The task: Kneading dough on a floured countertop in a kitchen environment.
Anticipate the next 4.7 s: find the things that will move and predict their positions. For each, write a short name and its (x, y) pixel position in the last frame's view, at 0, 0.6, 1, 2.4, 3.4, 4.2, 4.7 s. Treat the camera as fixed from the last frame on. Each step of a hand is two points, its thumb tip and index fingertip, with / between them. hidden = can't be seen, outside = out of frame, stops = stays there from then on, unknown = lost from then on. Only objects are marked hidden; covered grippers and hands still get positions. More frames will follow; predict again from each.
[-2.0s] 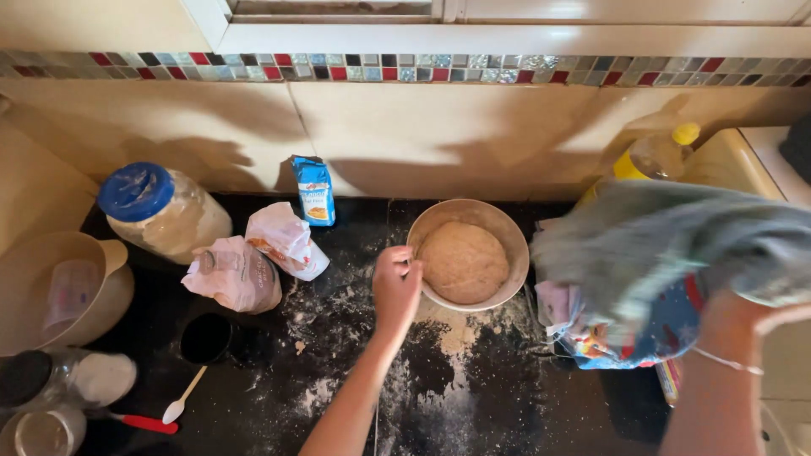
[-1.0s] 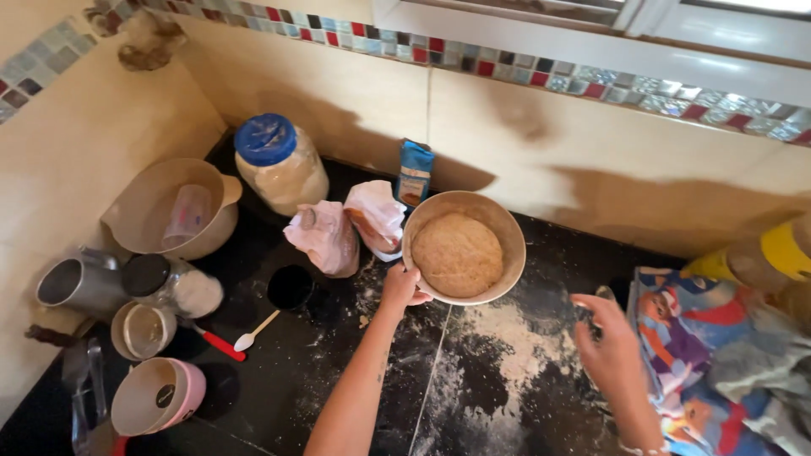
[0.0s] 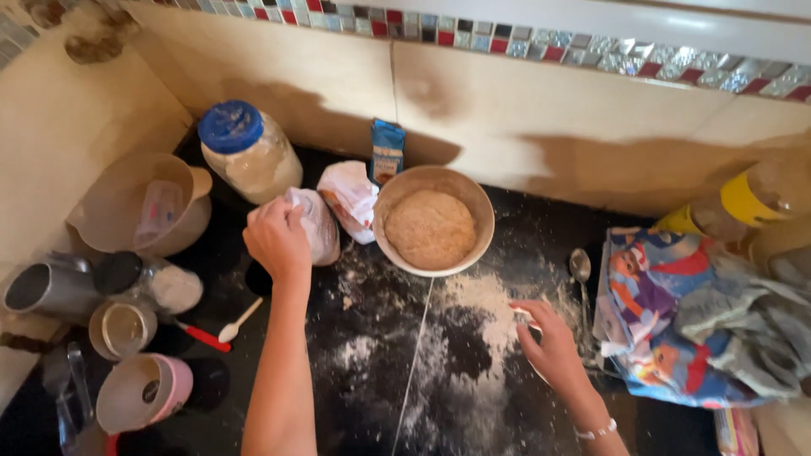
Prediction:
pale pink paper flour bag: (308, 225) (467, 356) (564, 377) (566, 371) (575, 365) outside (576, 402)
left hand: (300, 207)/(294, 211) (487, 362)/(463, 358) (476, 327)/(461, 304) (409, 333)/(408, 320) (421, 332)/(420, 319) (420, 334)/(420, 319) (409, 341)/(409, 324)
right hand: (520, 323)/(509, 306) (518, 395)/(459, 344) (581, 425)/(612, 388) (583, 410)/(623, 370) (581, 403)/(667, 353) outside (590, 442)/(637, 405)

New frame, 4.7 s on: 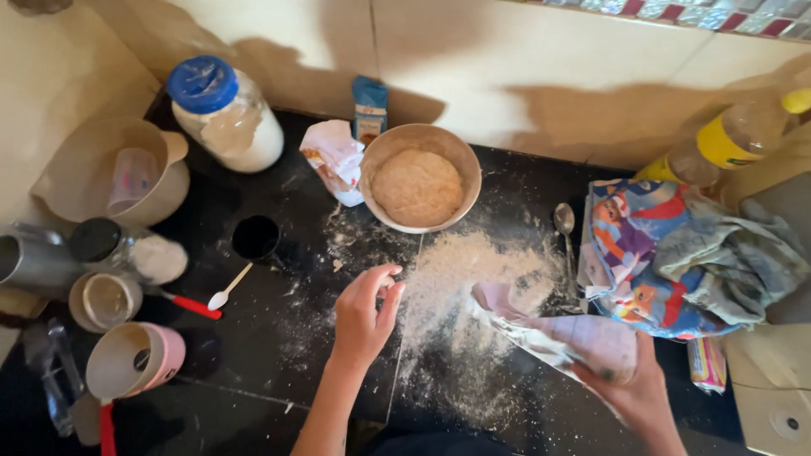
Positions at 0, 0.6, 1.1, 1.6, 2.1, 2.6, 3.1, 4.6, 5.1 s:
round beige mixing bowl: (421, 179) (421, 179) (421, 179) (421, 179) (421, 179) (443, 213) (478, 229) (466, 173) (414, 164)
lump of dough: (417, 187) (417, 187) (417, 187) (417, 187) (417, 187) (434, 203) (457, 229) (467, 310) (475, 312)
pale pink paper flour bag: (560, 334) (572, 309) (447, 298) (307, 207) (290, 191) stops
left hand: (399, 284)/(398, 270) (473, 339)/(460, 320) (471, 357)/(455, 325) (341, 240)/(305, 240) (366, 217)/(353, 224) (395, 235)/(386, 213) (416, 215)/(419, 195) (406, 167)/(399, 154) (379, 200)/(364, 186)
right hand: (573, 372)/(616, 336) (590, 356)/(606, 318) (465, 338)/(444, 307) (456, 331)/(443, 324) (495, 318)/(484, 314) (519, 268)/(513, 248) (455, 223)/(465, 197) (445, 321)/(457, 273) (449, 340)/(463, 290)

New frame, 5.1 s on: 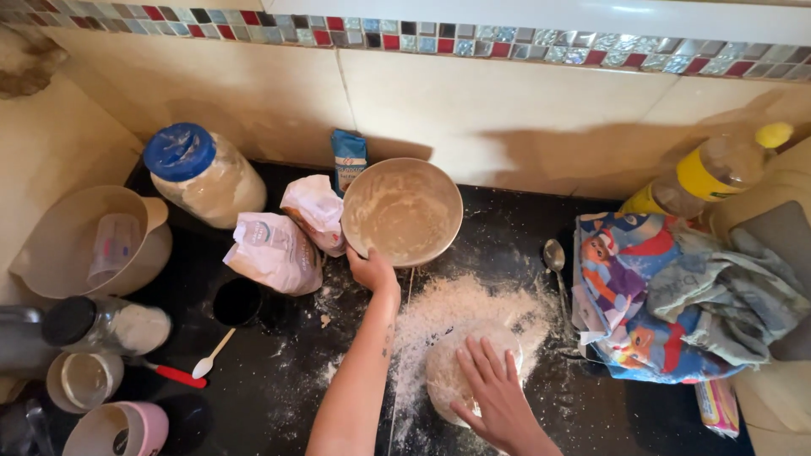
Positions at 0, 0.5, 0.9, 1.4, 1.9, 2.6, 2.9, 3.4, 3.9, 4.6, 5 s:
lump of dough: (471, 372) (470, 366) (470, 357) (472, 345) (470, 340) (460, 326) (464, 317) (460, 351) (458, 358) (458, 353) (458, 362)
left hand: (368, 252)/(352, 239) (413, 280)/(396, 263) (433, 330)/(422, 313) (455, 354)/(455, 323) (459, 326)/(456, 326) (460, 312)/(455, 280) (447, 277)/(440, 280) (439, 356)/(429, 315) (464, 391)/(448, 338) (458, 447)/(442, 378) (465, 390)/(459, 332)
right hand: (447, 402)/(457, 349) (437, 360)/(445, 319) (433, 348)/(437, 310) (498, 336)/(499, 311) (478, 329)/(484, 336) (466, 317)/(468, 290) (482, 288)/(483, 275) (475, 379)/(485, 311) (474, 383)/(460, 331) (474, 418)/(463, 365) (491, 377)/(490, 341)

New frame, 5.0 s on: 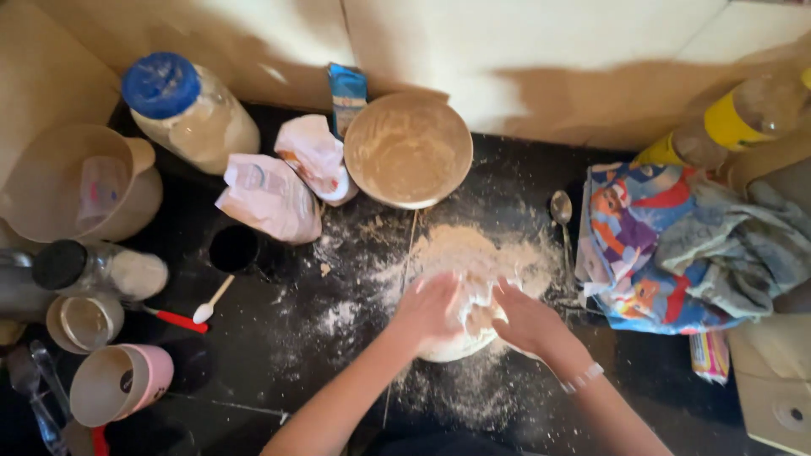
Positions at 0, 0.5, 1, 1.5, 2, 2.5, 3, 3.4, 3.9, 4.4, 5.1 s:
lump of dough: (459, 310) (459, 306) (459, 301) (454, 301) (457, 301) (459, 302) (459, 297) (455, 308) (459, 308) (463, 294) (463, 326)
left hand: (466, 336)/(461, 281) (469, 311)/(466, 265) (425, 366)/(427, 321) (447, 389)/(439, 356) (437, 325)/(428, 309) (459, 290)/(451, 284) (456, 244)/(455, 251) (449, 320)/(450, 280) (456, 290)/(456, 288) (443, 315)/(430, 259) (457, 382)/(460, 363)
right hand: (492, 324)/(492, 291) (471, 299)/(466, 263) (448, 353)/(433, 319) (461, 375)/(451, 337) (496, 324)/(490, 307) (492, 260)/(501, 263) (470, 341)/(464, 330) (459, 324)/(462, 271) (467, 313)/(474, 294) (483, 289)/(502, 255) (452, 323)/(451, 318)

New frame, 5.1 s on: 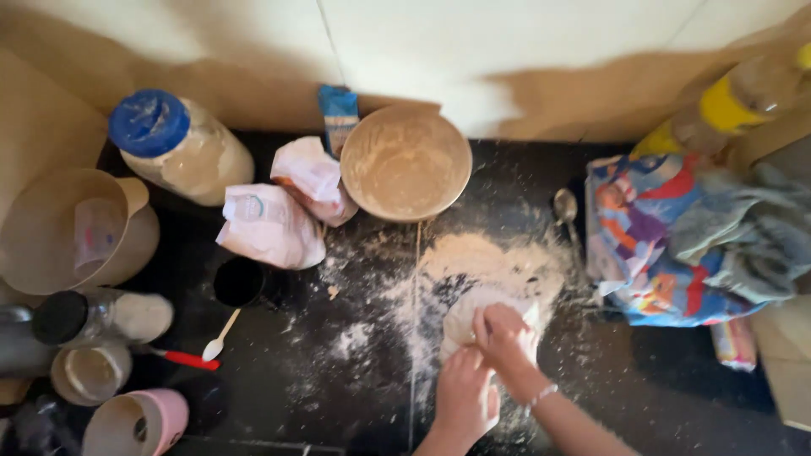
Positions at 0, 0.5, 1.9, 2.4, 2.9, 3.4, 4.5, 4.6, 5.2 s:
lump of dough: (488, 332) (488, 292) (491, 323) (480, 302) (492, 315) (479, 296) (478, 300) (483, 293) (502, 330)
left hand: (489, 391)/(490, 372) (485, 386)/(489, 349) (483, 396)/(503, 357) (473, 392)/(494, 353) (475, 396)/(499, 353) (475, 395)/(489, 350) (474, 403)/(485, 355) (465, 385)/(484, 350) (513, 369)/(520, 341)
right hand: (475, 330)/(473, 325) (473, 213)/(486, 213) (458, 298)/(483, 311) (459, 270)/(459, 287) (460, 325)/(492, 335) (444, 295)/(448, 305) (427, 288)/(450, 300) (426, 278)/(449, 290) (480, 297)/(499, 307)

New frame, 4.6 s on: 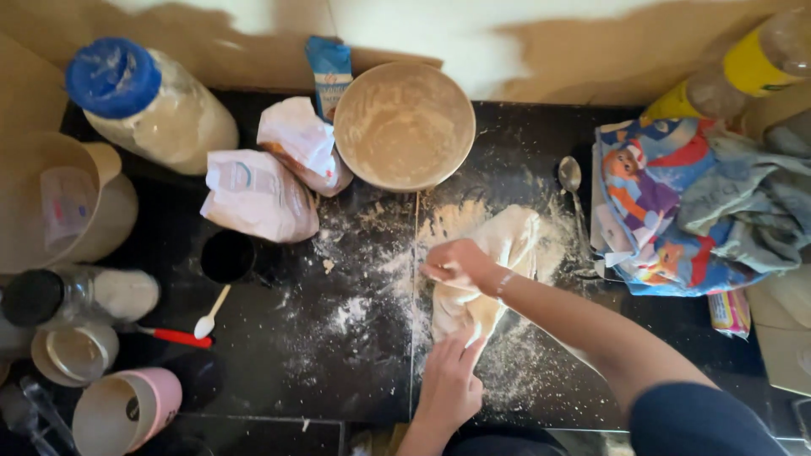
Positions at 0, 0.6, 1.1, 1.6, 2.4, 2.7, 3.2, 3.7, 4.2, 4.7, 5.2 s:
lump of dough: (482, 279) (501, 315) (487, 280) (491, 306) (490, 320) (486, 308) (480, 277) (492, 300) (477, 277) (506, 315) (473, 279)
left hand: (464, 372)/(483, 338) (511, 354)/(518, 326) (494, 369)/(499, 350) (494, 378)/(504, 354) (496, 369)/(505, 360) (505, 377)/(507, 366) (492, 372)/(500, 337) (490, 379)/(503, 358) (496, 386)/(500, 350) (488, 383)/(502, 345) (483, 397)/(487, 359)
right hand: (422, 263)/(446, 275) (479, 283)/(499, 293) (463, 174)/(483, 180) (492, 311)/(480, 301) (479, 280)/(502, 307) (485, 276)/(489, 296) (468, 176)/(476, 187) (497, 312)/(472, 299) (455, 195)/(460, 196) (497, 328)/(469, 321) (437, 213)/(441, 219)

